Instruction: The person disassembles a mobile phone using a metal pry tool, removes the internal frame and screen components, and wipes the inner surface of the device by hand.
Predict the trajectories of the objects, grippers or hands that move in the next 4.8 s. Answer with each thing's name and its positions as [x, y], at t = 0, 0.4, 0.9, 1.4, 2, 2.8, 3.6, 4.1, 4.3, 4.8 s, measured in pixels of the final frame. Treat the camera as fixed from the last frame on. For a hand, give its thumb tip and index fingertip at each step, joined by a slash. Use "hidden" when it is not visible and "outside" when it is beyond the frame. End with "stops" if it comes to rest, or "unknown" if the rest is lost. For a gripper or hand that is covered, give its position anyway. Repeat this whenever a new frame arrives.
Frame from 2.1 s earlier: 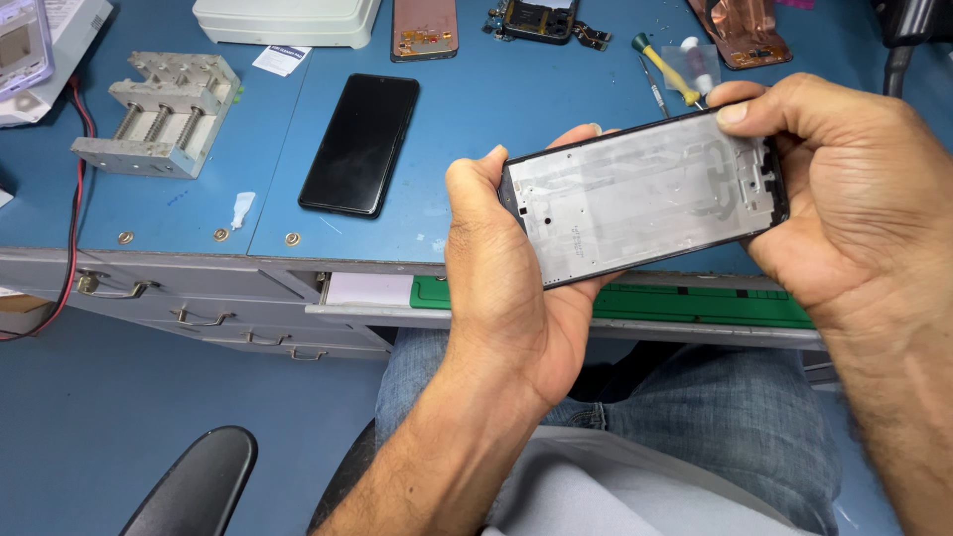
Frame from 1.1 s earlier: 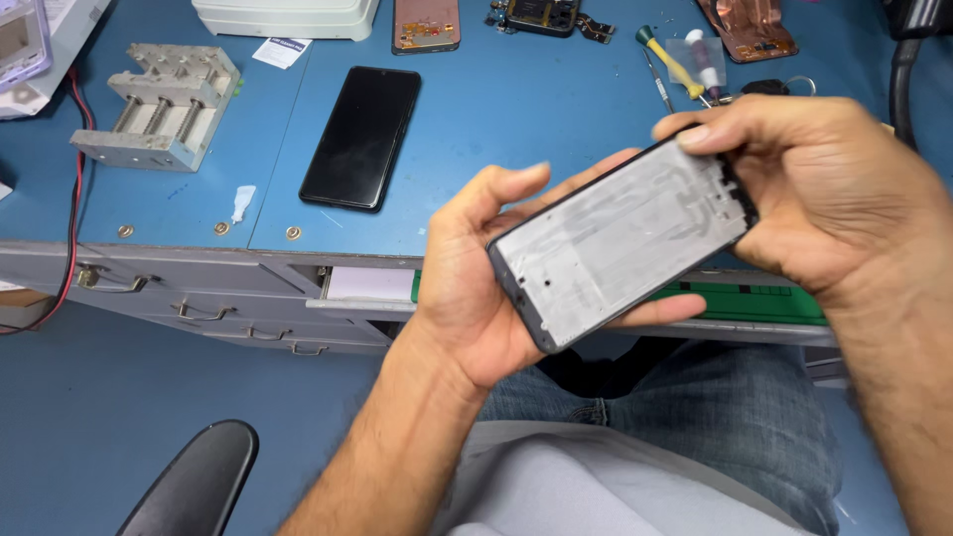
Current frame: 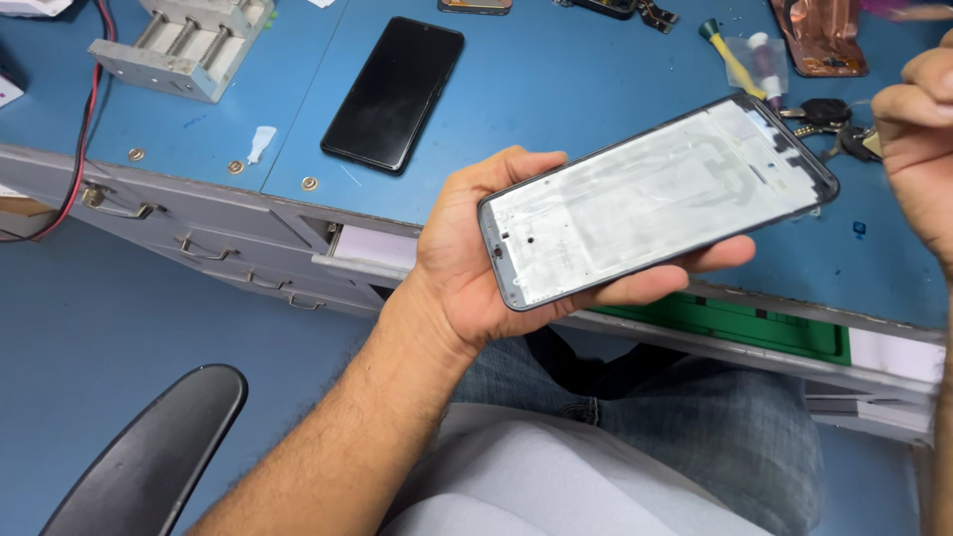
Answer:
phone chassis with silver plate and black rim: [658, 203] [669, 209] [687, 209] [684, 215] [700, 232] [659, 230] [681, 216] [649, 223] [646, 220] [646, 215]
metal pry tool: [820, 101] [916, 61] [926, 65] [914, 72] [932, 90] [886, 92] outside [898, 75] [879, 77] [863, 76]
left hand: [551, 159]/[675, 163] [563, 134]/[704, 162] [570, 135]/[718, 163] [560, 159]/[699, 173] [583, 157]/[711, 165] [572, 151]/[693, 161] [560, 151]/[684, 165] [550, 155]/[671, 158] [546, 153]/[674, 157] [546, 145]/[673, 152]
right hand: [912, 79]/[890, 83] [927, 67]/[887, 119] [942, 79]/[887, 131] [928, 83]/[879, 121] [912, 100]/[904, 116] [821, 111]/[829, 116] [906, 82]/[898, 118] [838, 88]/[851, 90] [818, 88]/[830, 100] [801, 77]/[799, 98]

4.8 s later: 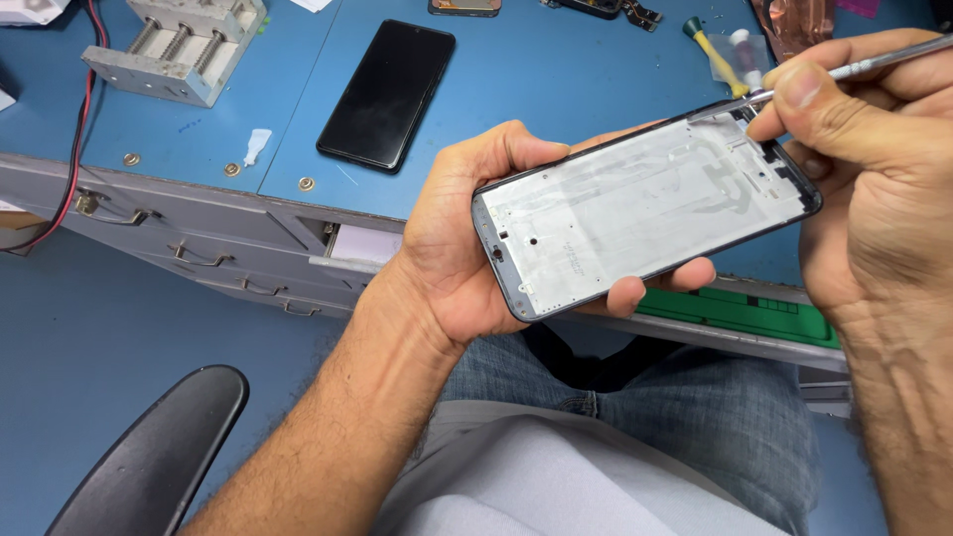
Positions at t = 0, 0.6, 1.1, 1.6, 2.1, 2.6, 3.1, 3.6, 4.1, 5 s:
phone chassis with silver plate and black rim: [646, 210] [643, 204] [553, 155] [528, 132] [566, 107] [552, 98] [582, 43] [582, 45] [570, 41] [591, 78]
metal pry tool: [858, 69] [875, 73] [698, 144] [698, 144] [698, 144] [810, 95] [843, 115] [841, 114] [840, 175] [826, 244]
left hand: [546, 141]/[672, 147] [534, 149]/[661, 147] [484, 106]/[574, 73] [465, 100]/[545, 66] [486, 75]/[545, 10] [447, 20]/outside outside outside outside outside
right hand: [795, 72]/[794, 92] [844, 84]/[827, 120] [747, 120]/[748, 127] [782, 109]/[775, 101] [714, 140]/[741, 107] [803, 82]/[770, 91] [714, 117]/[779, 78] [710, 114]/[784, 76] [681, 131]/[724, 154] [678, 183]/[758, 207]

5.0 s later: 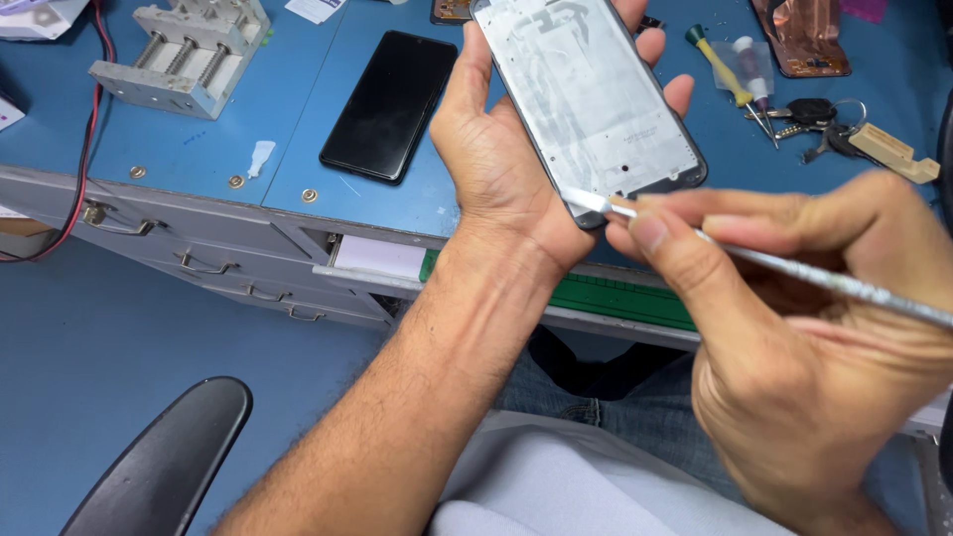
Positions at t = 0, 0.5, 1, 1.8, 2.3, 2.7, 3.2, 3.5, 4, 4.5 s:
phone chassis with silver plate and black rim: [584, 92] [599, 115] [603, 108] [611, 120] [610, 126] [604, 132] [606, 129] [606, 132] [603, 142] [617, 152]
metal pry tool: [804, 272] [803, 297] [801, 262] [794, 276] [799, 285] [762, 241] [773, 285] [777, 284] [763, 261] [757, 197]
left hand: [469, 16]/outside [499, 37]/[627, 8] [495, 42]/outside [508, 45]/[634, 14] [512, 52]/[640, 15] [504, 62]/[638, 23] [504, 54]/[636, 24] [509, 58]/[638, 31] [512, 64]/[640, 35] [531, 69]/[663, 63]
right hand: [665, 202]/[744, 227] [666, 220]/[728, 248] [676, 197]/[742, 224] [653, 205]/[714, 235] [658, 210]/[715, 238] [632, 179]/[690, 206] [649, 213]/[702, 249] [647, 215]/[701, 248] [641, 195]/[694, 227] [641, 136]/[688, 163]

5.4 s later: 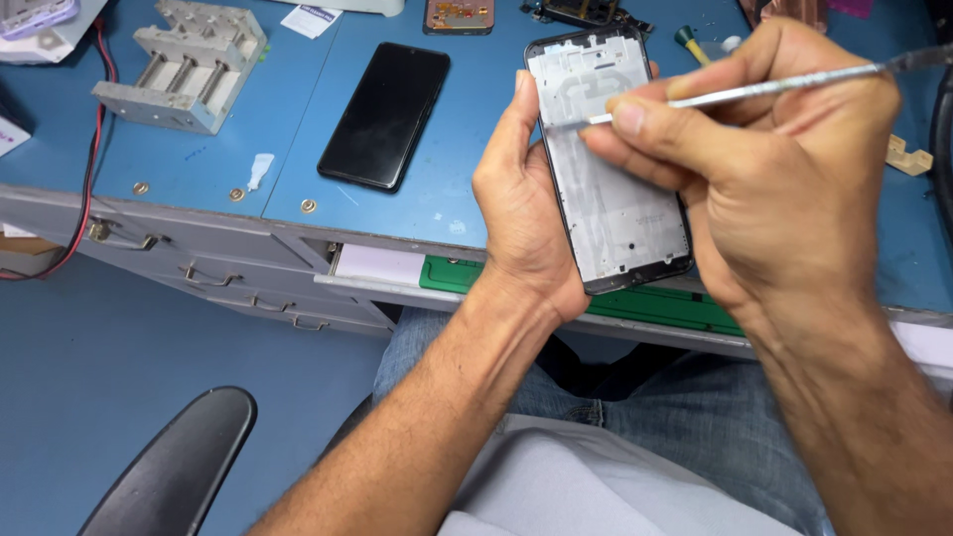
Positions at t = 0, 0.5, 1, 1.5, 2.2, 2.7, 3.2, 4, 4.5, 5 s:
phone chassis with silver plate and black rim: [609, 159] [619, 150] [644, 147] [653, 156] [656, 153] [655, 154] [645, 160] [622, 173] [631, 172] [624, 166]
metal pry tool: [767, 88] [778, 64] [641, 17] [630, 15] [630, 2] [631, 1] [631, 11] [653, 35] [622, 43] [679, 15]
left hand: [517, 80]/[638, 77] [521, 82]/[651, 85] [540, 64]/[680, 50] [564, 55]/[695, 60] [573, 57]/[699, 62] [573, 56]/[702, 66] [570, 64]/[685, 69] [548, 79]/[595, 155] [560, 78]/[663, 77] [557, 67]/[647, 37]
right hand: [642, 82]/[686, 101] [686, 103]/[685, 93] outside/[666, 5] outside/[656, 11] outside/[663, 7] outside/[667, 22] outside/[651, 16] [586, 56]/[613, 46] outside/[613, 19] [614, 33]/[628, 47]

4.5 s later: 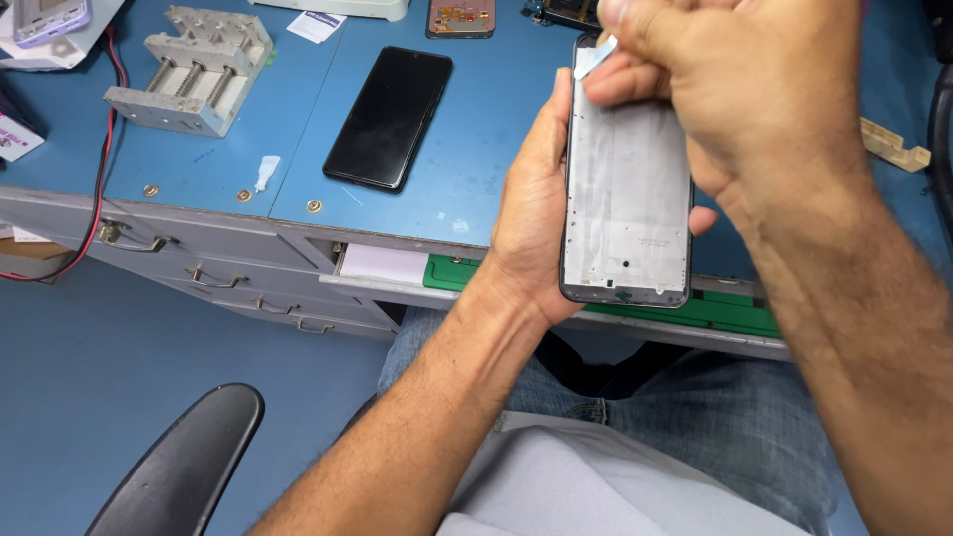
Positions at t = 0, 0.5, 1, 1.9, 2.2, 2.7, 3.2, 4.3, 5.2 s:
phone chassis with silver plate and black rim: [628, 170] [621, 164] [615, 167] [590, 145] [582, 146] [577, 158] [555, 128] [544, 69] [583, 50]
metal pry tool: [616, 42] [673, 13] [667, 15] [738, 47] [718, 48] [682, 48] [646, 48] [781, 116] [878, 123]
left hand: [556, 77]/[659, 75] [552, 67]/[643, 35] [545, 86]/[620, 42] [508, 61]/[609, 41] [513, 69]/[613, 46] [501, 76]/[600, 71] [469, 56]/[576, 40] outside outside
right hand: outside/[608, 17] [609, 32]/[623, 45] [596, 36]/[609, 52] [653, 105]/[662, 106] [611, 126]/[595, 19] [656, 128]/[651, 102] [625, 171]/[623, 178] [737, 146]/[715, 167] [878, 81]/[806, 177]

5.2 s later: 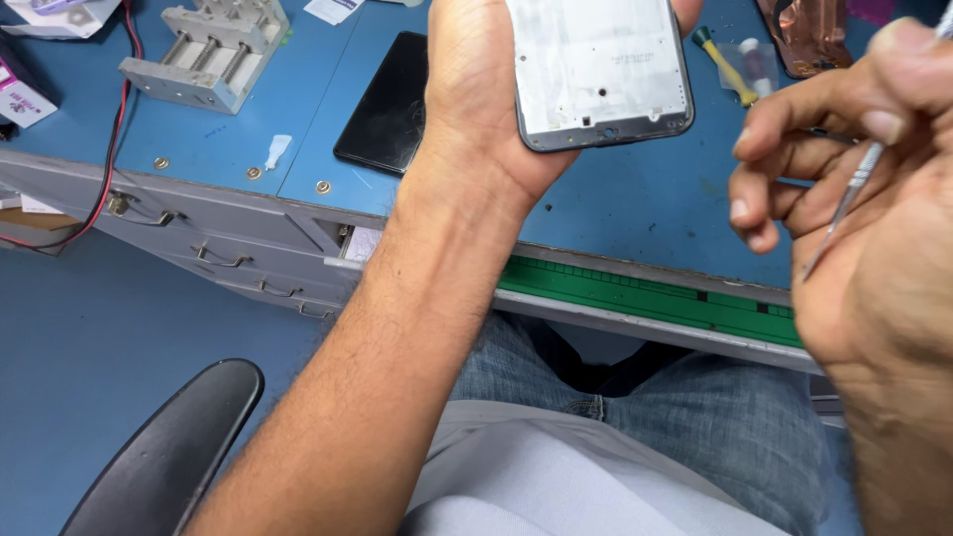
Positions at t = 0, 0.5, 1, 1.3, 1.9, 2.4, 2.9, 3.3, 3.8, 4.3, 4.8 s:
phone chassis with silver plate and black rim: [597, 30] [570, 31] [565, 58] [586, 66] [596, 59] [596, 58] [598, 57] [592, 57] stops
metal pry tool: [898, 107] [910, 69] [926, 92] [852, 118] [889, 246] [857, 293] [894, 277] [899, 276] [910, 259] [913, 250] [907, 249]
left hand: outside outside outside outside outside outside outside outside outside [533, 0]/outside [530, 0]/outside
right hand: [901, 63]/[821, 163] [922, 56]/[815, 135] [839, 100]/[857, 113] [868, 117]/[839, 106] [806, 164]/[787, 142] [759, 170]/[762, 145] [803, 170]/[790, 157] [811, 167]/[788, 152] [813, 166]/[786, 154] [810, 154]/[782, 147] [799, 154]/[775, 139]

